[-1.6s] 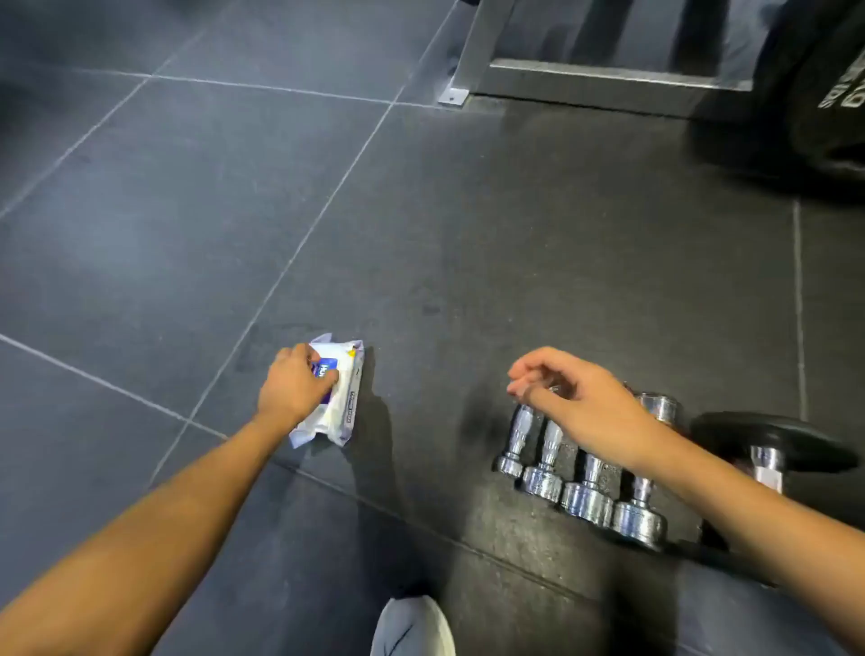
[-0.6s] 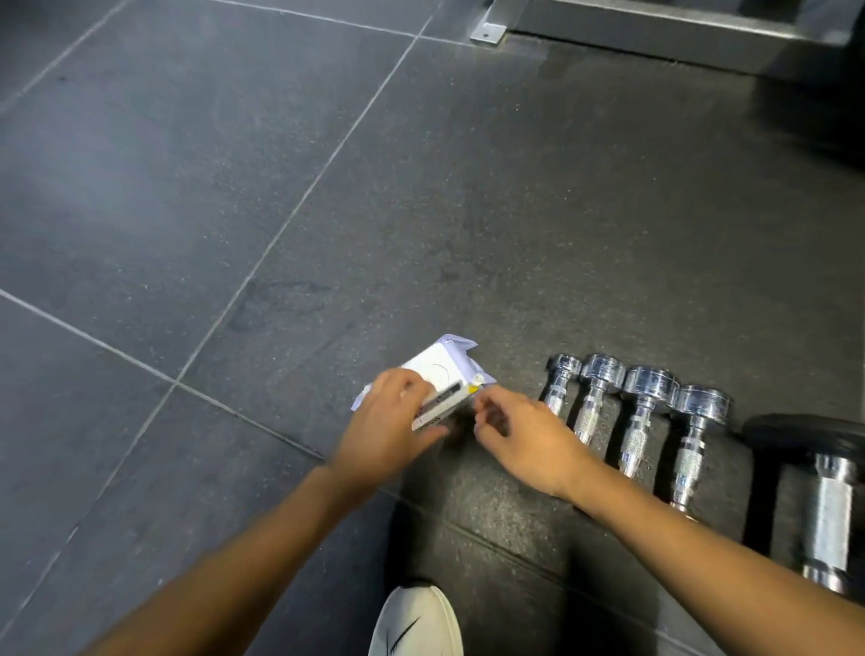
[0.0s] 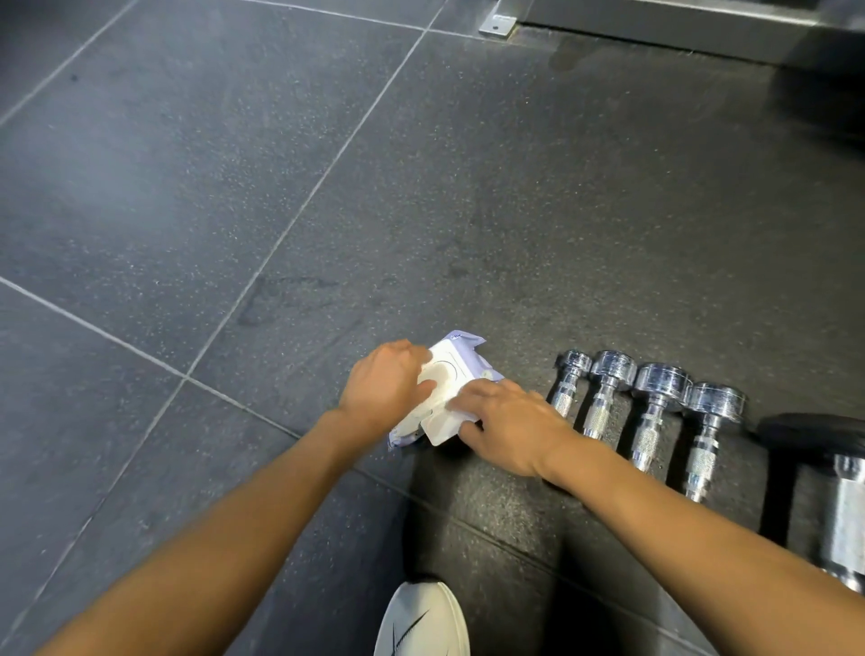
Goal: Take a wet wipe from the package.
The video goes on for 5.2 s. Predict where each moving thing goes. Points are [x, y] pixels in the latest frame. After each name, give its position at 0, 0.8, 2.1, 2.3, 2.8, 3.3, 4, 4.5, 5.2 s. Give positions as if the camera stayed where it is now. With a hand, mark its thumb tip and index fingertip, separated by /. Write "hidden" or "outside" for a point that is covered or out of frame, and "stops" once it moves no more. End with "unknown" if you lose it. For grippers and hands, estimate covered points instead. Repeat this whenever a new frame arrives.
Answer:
white and purple wet wipe package: [441, 384] [436, 386] [439, 386] [433, 388] [426, 385] stops
left hand: [431, 378]/[425, 362] [409, 384]/[407, 376] [417, 382]/[408, 381] [417, 380]/[412, 376] [401, 370]/[411, 356] [400, 393]/[406, 370] stops
right hand: [459, 422]/[447, 405] [465, 423]/[457, 395] [466, 418]/[455, 391] [465, 415]/[450, 390] [445, 391]/[445, 381] [411, 385]/[418, 369] [422, 389]/[423, 374] [404, 382]/[420, 365] [415, 390]/[416, 376]

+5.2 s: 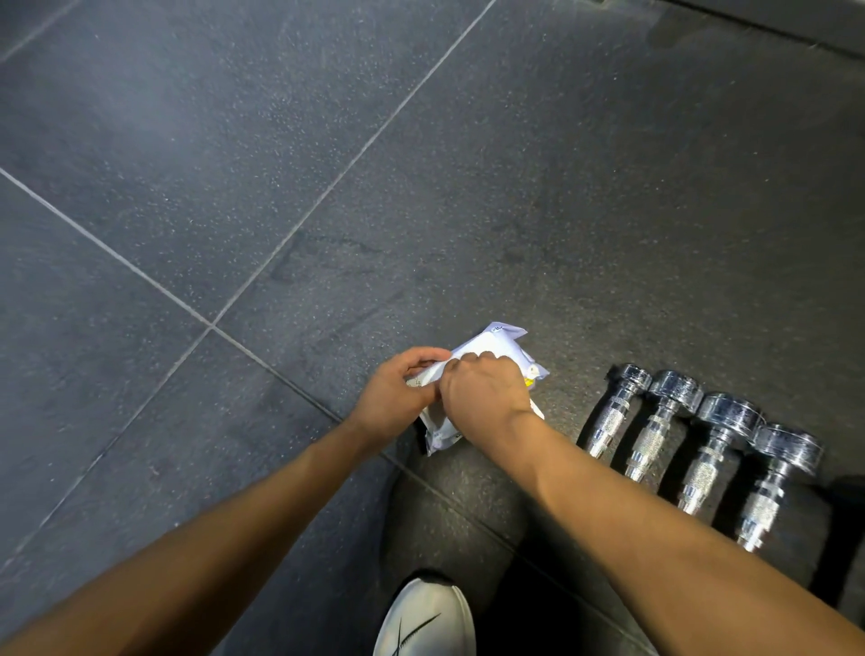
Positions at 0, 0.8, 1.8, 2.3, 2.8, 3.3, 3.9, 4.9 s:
right hand: [457, 381]/[458, 366] [452, 383]/[462, 380] [450, 377]/[461, 377] [460, 393]/[480, 396] [462, 370]/[471, 365] [460, 386]/[483, 390] [462, 379]/[484, 374] [503, 359]/[518, 375]

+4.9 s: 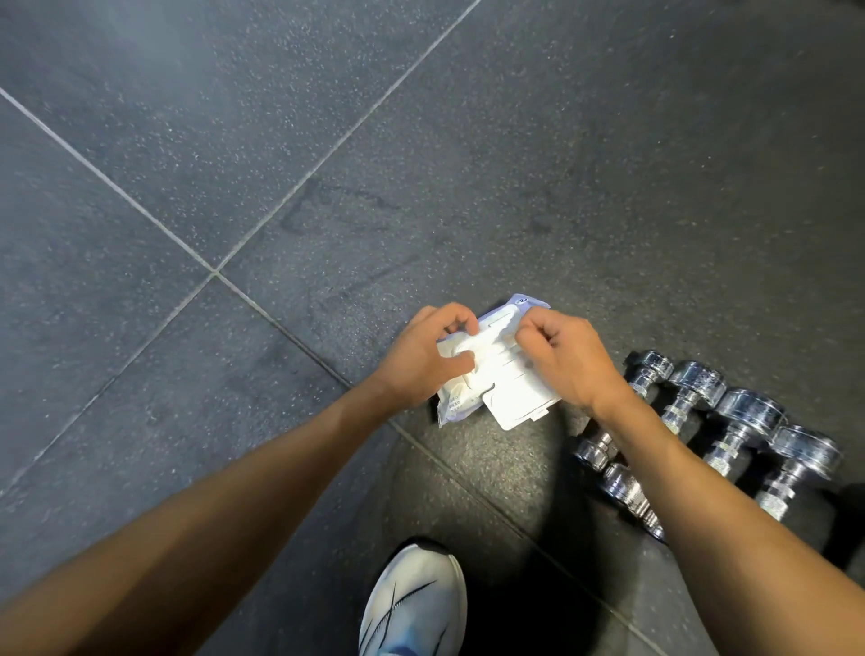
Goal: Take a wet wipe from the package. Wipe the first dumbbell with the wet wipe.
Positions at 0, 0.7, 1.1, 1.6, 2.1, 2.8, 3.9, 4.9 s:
white and purple wet wipe package: [484, 358] [501, 354] [503, 355] [502, 356] [486, 360] [479, 365] [467, 373] [471, 364]
white wet wipe: hidden hidden hidden hidden hidden [498, 341] [487, 330] [749, 481]
left hand: [469, 358]/[477, 337] [497, 338]/[492, 342] [519, 325]/[495, 325] [510, 327]/[495, 317] [490, 346]/[479, 336] [488, 332]/[475, 340] [460, 292]/[463, 301] [686, 419]/[693, 416]
right hand: [524, 334]/[539, 352] [540, 331]/[544, 351] [541, 327]/[548, 354] [542, 325]/[545, 353] [526, 335]/[530, 356] [525, 325]/[531, 347] [547, 311]/[521, 315] outside/[854, 499]

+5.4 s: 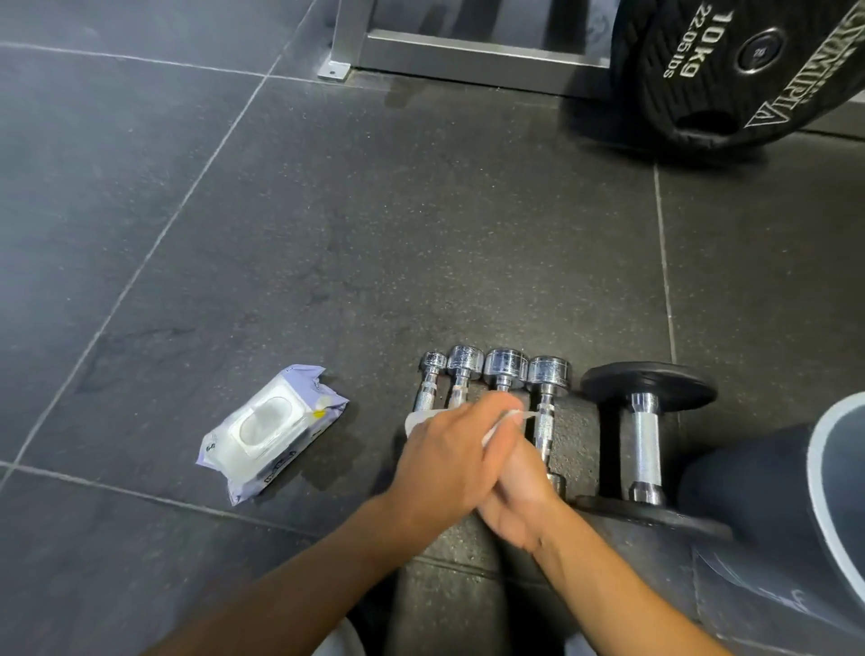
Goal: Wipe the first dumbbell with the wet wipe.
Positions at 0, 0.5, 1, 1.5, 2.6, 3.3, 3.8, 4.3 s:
white wet wipe: [466, 421] [530, 407] [528, 411] [523, 411] [475, 373] [470, 392] [445, 372] [488, 456]
smallest chrome dumbbell: [426, 402] [426, 402] [424, 409] [425, 410] [477, 426] [460, 419] [461, 371] [474, 352]
left hand: [516, 417]/[523, 402] [415, 389]/[411, 400] [430, 386]/[420, 403] [438, 396]/[428, 406] [469, 416]/[491, 425] [449, 409]/[475, 404] [453, 363]/[493, 357] [501, 279]/[513, 336]
right hand: [468, 417]/[443, 423] [531, 379]/[517, 371] [529, 384]/[518, 374] [516, 383]/[504, 373] [507, 322]/[479, 350] [465, 391]/[454, 366] [485, 461]/[456, 391] [550, 554]/[489, 480]

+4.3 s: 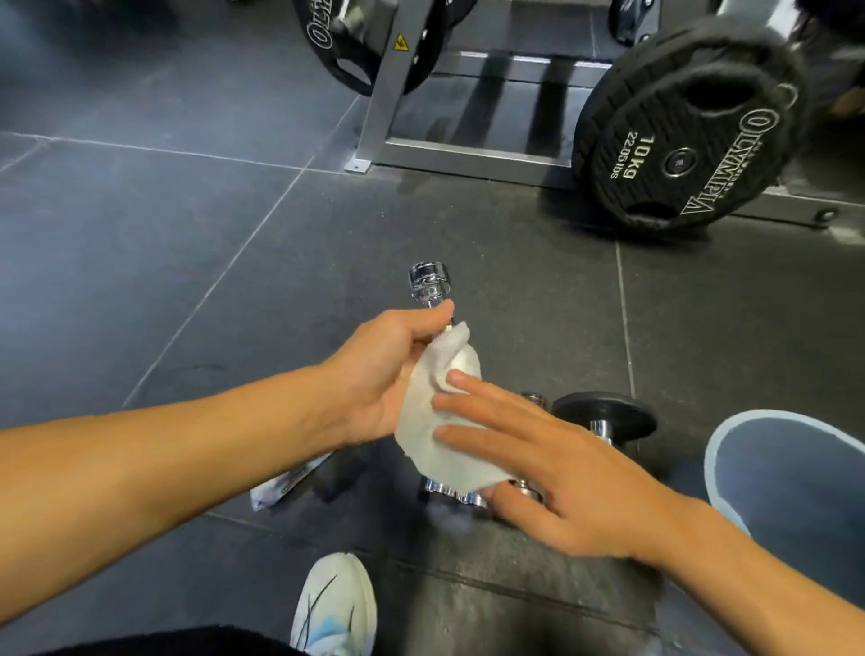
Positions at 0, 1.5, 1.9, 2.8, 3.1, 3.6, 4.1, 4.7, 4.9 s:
white wet wipe: [445, 413] [520, 345] [459, 424] [445, 390] [461, 360] [502, 470] [506, 406] [446, 431] [457, 432]
smallest chrome dumbbell: [441, 354] [452, 382] [450, 391] [454, 420] [455, 438] [455, 462] [466, 465] [445, 444] [441, 428]
left hand: [456, 309]/[464, 344] [430, 327]/[462, 358] [430, 351]/[484, 375] [424, 362]/[478, 374] [436, 365]/[505, 387] [452, 396]/[474, 437] [441, 379]/[496, 421] [408, 362]/[456, 407] [423, 372]/[461, 392]
right hand: [481, 473]/[445, 427] [547, 332]/[507, 340] [460, 429]/[458, 411] [454, 397]/[453, 375] [469, 355]/[465, 344] [471, 427]/[493, 440] [518, 397]/[500, 402] [454, 469]/[436, 458] [448, 486]/[436, 480]

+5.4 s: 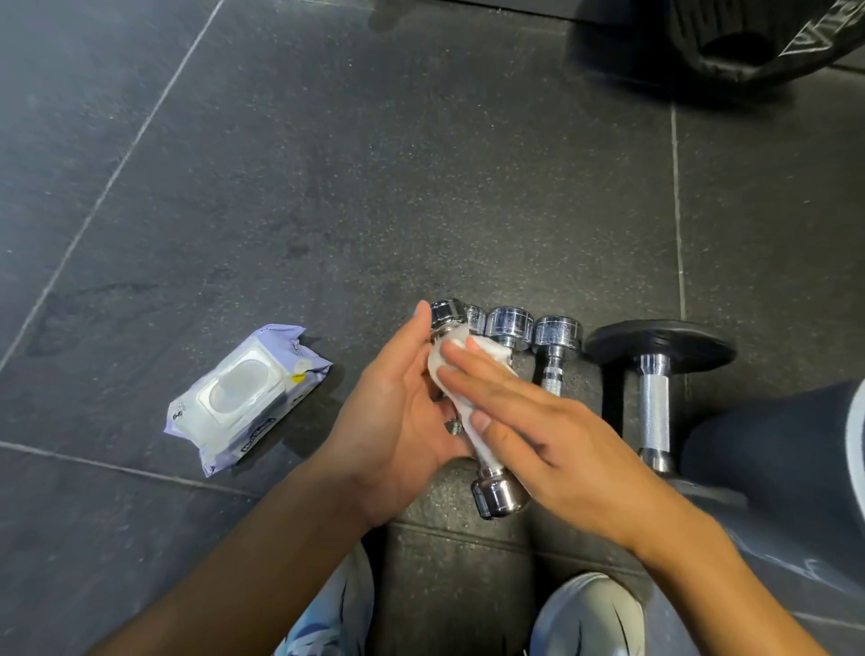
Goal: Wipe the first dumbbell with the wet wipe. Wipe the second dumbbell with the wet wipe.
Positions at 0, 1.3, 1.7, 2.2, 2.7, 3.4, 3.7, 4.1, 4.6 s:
white wet wipe: [466, 376] [497, 476] [485, 426] [515, 409] [464, 316] [464, 320] [466, 318] [480, 305] [464, 299]
smallest chrome dumbbell: [472, 408] [425, 367] [420, 369] [376, 369] [384, 360] stops
left hand: [433, 312]/[495, 351] [423, 303]/[395, 342] [411, 312]/[386, 352] [406, 341]/[401, 343] [400, 336]/[381, 332] [399, 351]/[375, 334] [412, 345]/[410, 349] [450, 340]/[468, 367] [447, 340]/[469, 353]
right hand: [478, 416]/[444, 367] [483, 390]/[500, 412] [503, 367]/[491, 397] [552, 369]/[528, 386] [477, 295]/[469, 297] [474, 307]/[468, 308] [481, 304]/[472, 304] [504, 285]/[493, 288] [469, 316]/[451, 289]

